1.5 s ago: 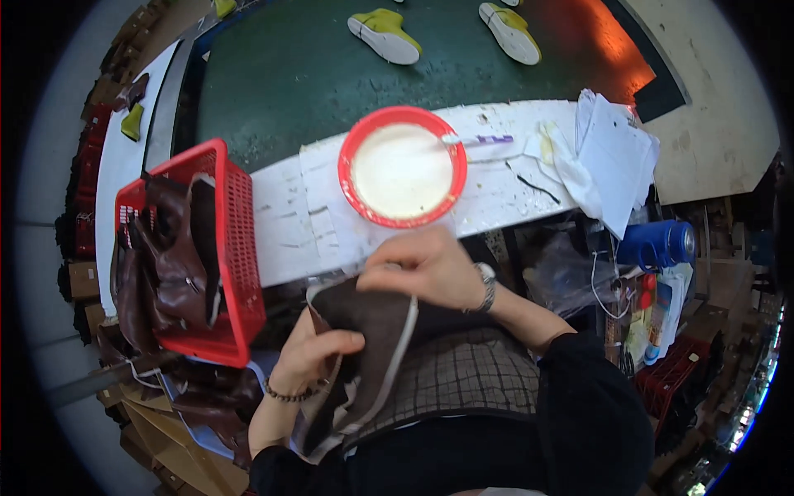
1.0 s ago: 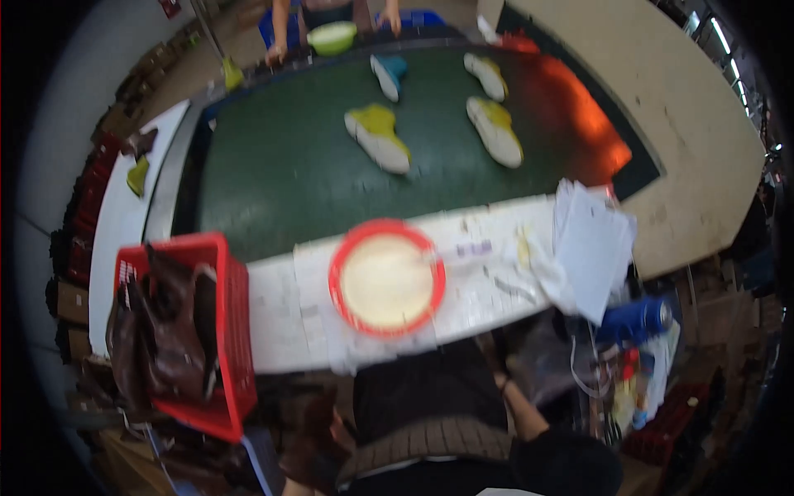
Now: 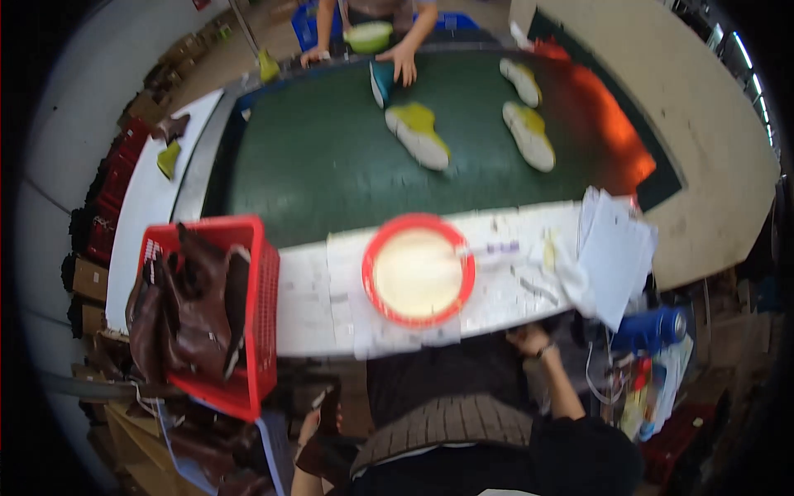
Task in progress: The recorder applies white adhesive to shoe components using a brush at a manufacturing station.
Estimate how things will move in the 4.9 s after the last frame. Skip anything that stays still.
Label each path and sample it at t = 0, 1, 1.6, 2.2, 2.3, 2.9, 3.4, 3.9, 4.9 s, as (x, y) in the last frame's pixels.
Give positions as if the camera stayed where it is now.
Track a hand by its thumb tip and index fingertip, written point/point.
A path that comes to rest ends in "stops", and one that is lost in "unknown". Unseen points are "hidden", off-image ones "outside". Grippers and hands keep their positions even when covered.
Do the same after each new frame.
white and purple toothbrush: (486, 249) (472, 260) (427, 273) (469, 259) (466, 260) (479, 258) (431, 264) (433, 227) (454, 254)
brown leather boot upper: (328, 440) (362, 352) (353, 348) (332, 283) (331, 286) (324, 274) (350, 275) (348, 256) (297, 233)
left hand: (320, 407)/(335, 404) (364, 322)/(365, 302) (356, 313)/(358, 288) (328, 240)/(313, 233) (338, 265)/(298, 232) (309, 322)/(302, 274) (338, 327)/(316, 296) (335, 306)/(301, 275) (293, 280)/(253, 250)
right hand: (505, 342)/(515, 327) (483, 262)/(483, 253) (449, 275)/(443, 262) (481, 258)/(483, 252) (476, 259)/(478, 254) (492, 265)/(492, 258) (445, 270)/(444, 258) (451, 233)/(451, 217) (465, 258)/(467, 253)

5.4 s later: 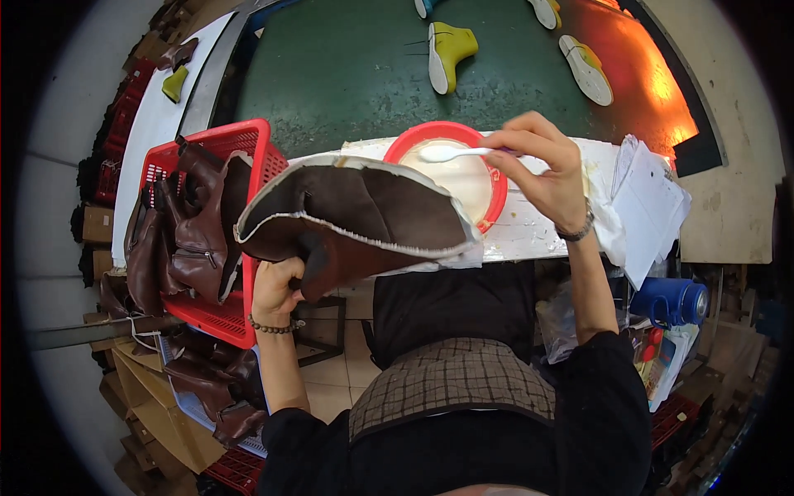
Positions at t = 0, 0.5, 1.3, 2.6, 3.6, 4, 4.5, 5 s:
white and purple toothbrush: (469, 151) (459, 162) (399, 161) (583, 125) (577, 113) (548, 105) (431, 127) (488, 176)
brown leather boot upper: (354, 229) (352, 225) (434, 261) (532, 50) (527, 64) stops
brown leather boot upper: (217, 397) (217, 397) (217, 397) (217, 397) (220, 384) (147, 343) (366, 285) (351, 270)
left hand: (304, 267)/(306, 262) (307, 264)/(312, 245) (371, 294)/(399, 260) (526, 42)/(525, 60) (203, 376)/(195, 384) (166, 377)/(131, 361) (338, 247)/(379, 200) (355, 245)/(355, 231)
right hand: (492, 153)/(493, 137) (483, 166)/(477, 151) (424, 152)/(418, 139) (575, 131)/(574, 134) (574, 110)/(570, 109) (531, 128)/(538, 114) (406, 184)/(410, 177) (499, 177)/(499, 166)

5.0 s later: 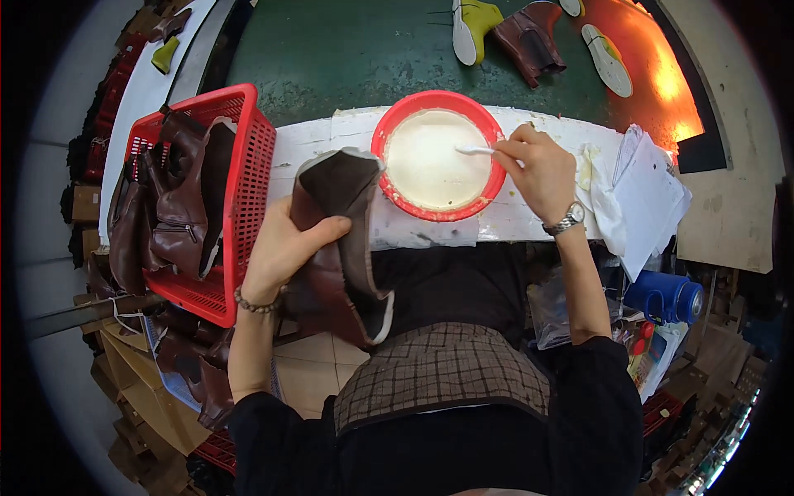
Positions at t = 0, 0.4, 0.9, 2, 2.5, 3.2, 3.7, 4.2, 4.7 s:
white and purple toothbrush: (489, 151) (459, 152) (446, 152) (420, 156) (495, 135) (498, 91) (488, 146) (454, 187) (489, 128)
brown leather boot upper: (337, 246) (372, 252) (322, 218) (315, 100) (360, 126) (418, 167) (370, 118) (375, 78) (316, 184)
left hand: (343, 218)/(344, 203) (390, 231)/(393, 210) (346, 153)/(342, 138) (343, 181)/(270, 112) (357, 213)/(313, 122) (365, 244)/(361, 162) (359, 217)/(306, 132) (346, 142)/(311, 91) (284, 217)/(256, 155)
right hand: (500, 153)/(501, 142) (488, 151)/(485, 141) (459, 153)/(459, 146) (410, 177)/(415, 145) (507, 147)/(507, 134) (511, 103)/(512, 91) (498, 155)/(500, 137) (477, 190)/(474, 174) (511, 137)/(510, 129)

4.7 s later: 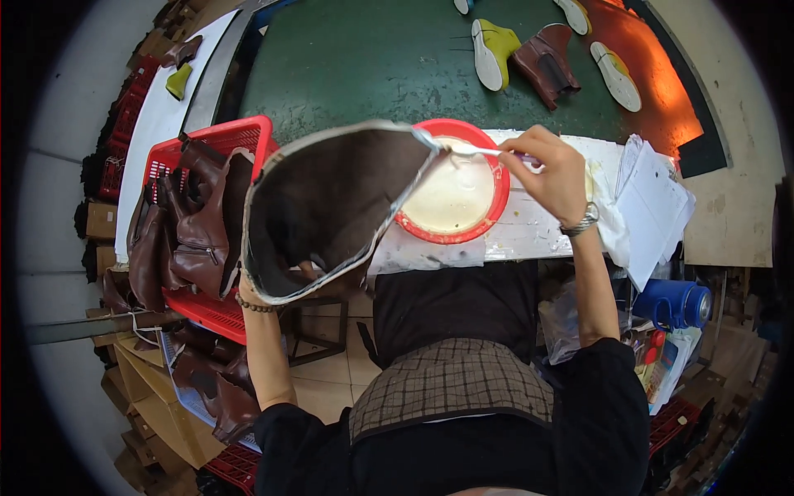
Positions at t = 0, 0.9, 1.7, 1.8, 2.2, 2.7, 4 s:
white and purple toothbrush: (489, 151) (459, 145) (484, 133) (510, 122) (559, 108) (558, 116) (495, 174)
brown leather boot upper: (329, 211) (399, 247) (356, 201) (359, 179) (377, 60) outside (525, 11)
brown leather boot upper: (208, 229) (208, 229) (208, 229) (208, 229) (208, 229) (208, 229) (321, 258)
left hand: (300, 242)/(272, 184) (340, 212)/(356, 181) (313, 235)/(303, 203) (311, 228)/(327, 179) (354, 75)/(389, 62) (502, 6)/outside (292, 232)/(282, 184)
right hand: (510, 159)/(509, 152) (481, 144)/(472, 130) (494, 139)/(487, 128) (520, 127)/(511, 122) (553, 116)/(546, 117) (551, 125)/(548, 124) (504, 178)/(506, 170)

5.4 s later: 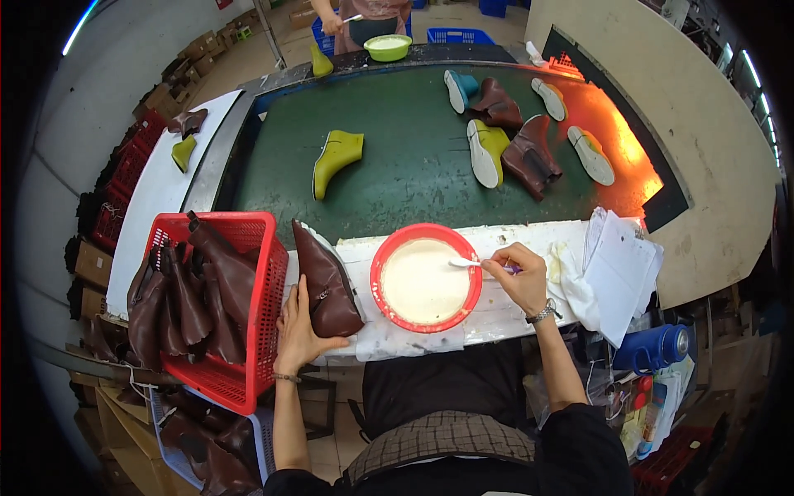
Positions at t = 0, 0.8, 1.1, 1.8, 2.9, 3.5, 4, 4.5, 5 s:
white and purple toothbrush: (481, 264) (493, 270) (493, 270) (493, 270) (493, 270) (475, 263) (461, 228) (457, 293) (467, 262)
brown leather boot upper: (326, 288) (338, 269) (339, 289) (337, 271) (321, 314) (374, 292) (390, 281) (375, 241) (312, 288)
left hand: (344, 345)/(300, 277) (349, 322)/(325, 281) (358, 331)/(329, 303) (348, 324)/(328, 286) (331, 356)/(295, 326) (362, 341)/(344, 309) (386, 333)/(358, 309) (379, 279)/(348, 258) (303, 352)/(301, 359)
right hand: (486, 264)/(493, 262) (523, 368)/(527, 377) (527, 326)/(531, 335) (526, 324)/(525, 333) (520, 283)/(522, 255) (490, 266)/(490, 261) (485, 238)/(479, 223) (481, 293)/(475, 281) (481, 259)/(480, 257)

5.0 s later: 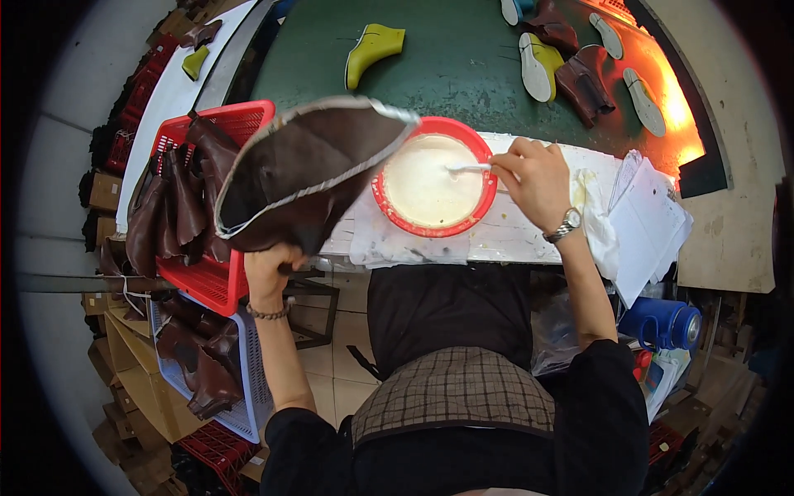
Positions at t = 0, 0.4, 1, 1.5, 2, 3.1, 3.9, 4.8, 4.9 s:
white and purple toothbrush: (481, 167) (463, 156) (445, 148) (383, 172) (495, 154) (518, 140) (492, 158) (491, 155) (483, 163)
brown leather boot upper: (304, 180) (330, 226) (378, 235) (431, 257) (374, 73) (435, 51) stops
brown leather boot upper: (208, 372) (208, 372) (208, 372) (208, 372) (208, 372) (208, 372) (164, 392) (313, 206) (313, 207)
left hand: (289, 249)/(286, 258) (276, 285)/(281, 264) (321, 291)/(336, 252) (359, 303)/(393, 271) (338, 116)/(376, 107) (164, 307)/(148, 303) (181, 429)/(162, 421) (290, 211)/(278, 190) (299, 192)/(276, 174)
right hand: (497, 167)/(496, 165) (478, 164)/(474, 151) (465, 155)/(458, 139) (405, 166)/(401, 154) (500, 137)/(502, 152) (527, 124)/(522, 143) (499, 139)/(495, 157) (506, 157)/(502, 157) (498, 162)/(496, 157)

